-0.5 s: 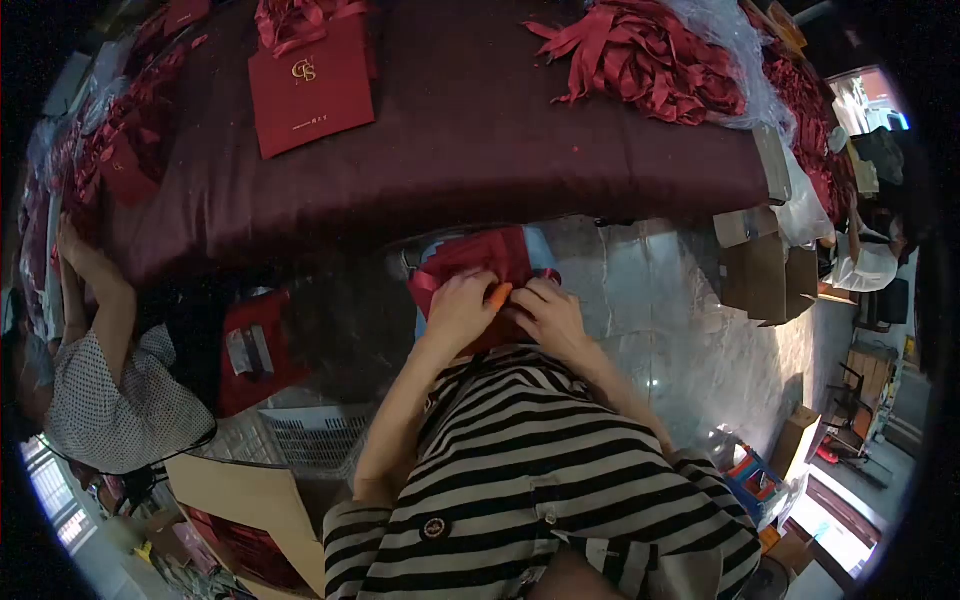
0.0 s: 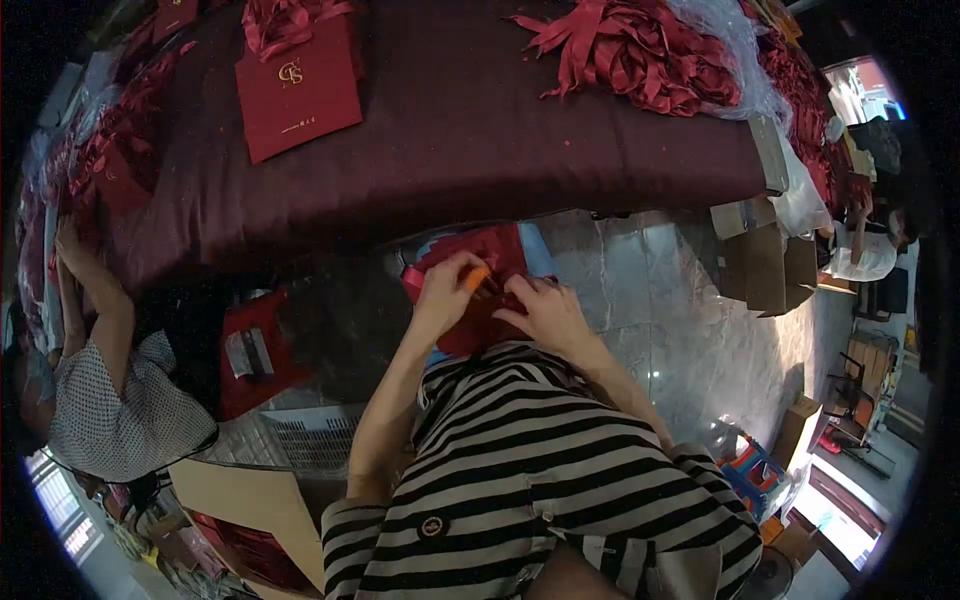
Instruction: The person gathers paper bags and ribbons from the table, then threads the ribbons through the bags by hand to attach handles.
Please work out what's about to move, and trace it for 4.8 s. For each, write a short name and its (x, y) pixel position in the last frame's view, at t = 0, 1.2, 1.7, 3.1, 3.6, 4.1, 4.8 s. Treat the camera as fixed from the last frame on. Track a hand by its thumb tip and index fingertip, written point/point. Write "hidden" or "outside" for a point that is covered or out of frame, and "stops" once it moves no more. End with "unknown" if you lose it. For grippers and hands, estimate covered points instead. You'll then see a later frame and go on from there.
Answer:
red satin ribbon: (489, 288) (540, 288) (470, 289) (454, 288) (454, 290) (457, 290) (470, 288)
left hand: (482, 270)/(484, 270) (444, 299)/(459, 269) (438, 304)/(444, 282) (445, 302)/(450, 282) (441, 300)/(447, 282) (449, 300)/(455, 283) (457, 303)/(464, 287)
right hand: (500, 311)/(512, 285) (637, 317)/(608, 298) (475, 316)/(484, 324) (464, 299)/(470, 301) (461, 306)/(469, 303) (471, 312)/(484, 313) (479, 306)/(488, 297)

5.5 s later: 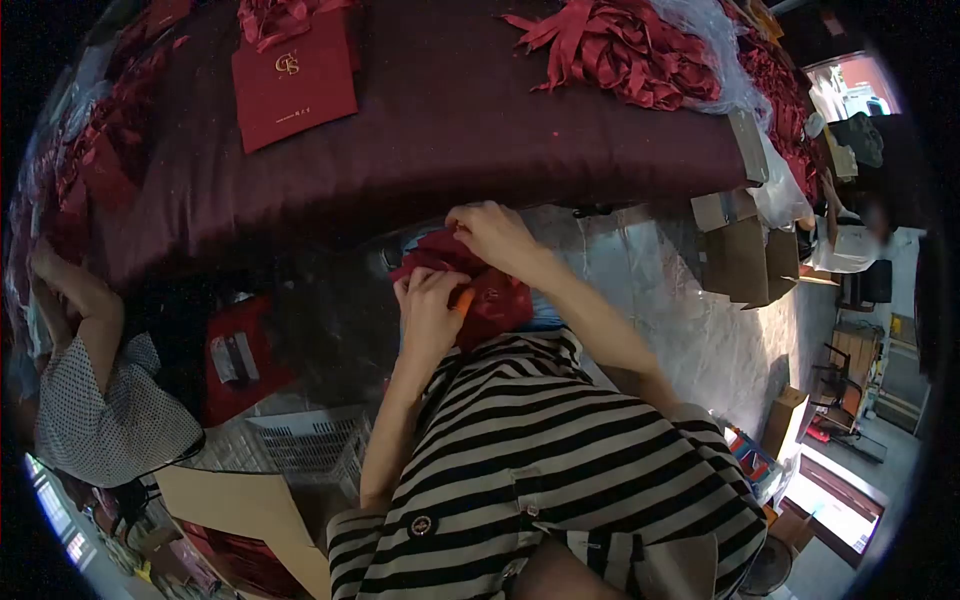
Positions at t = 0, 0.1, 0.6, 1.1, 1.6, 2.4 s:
red paper gift bag: (480, 304) (481, 304) (494, 300) (504, 306) (515, 305) (299, 100)
red satin ribbon: (450, 256) (451, 257) (479, 277) (500, 278) (551, 225) (283, 49)
left hand: (463, 293)/(465, 278) (460, 292)/(463, 279) (482, 297)/(473, 271) (487, 310)/(467, 275) (490, 313)/(473, 270) (299, 123)/(245, 77)
right hand: (458, 233)/(458, 221) (459, 237)/(454, 229) (482, 283)/(479, 279) (503, 283)/(499, 280) (574, 191)/(564, 191) (601, 146)/(590, 136)

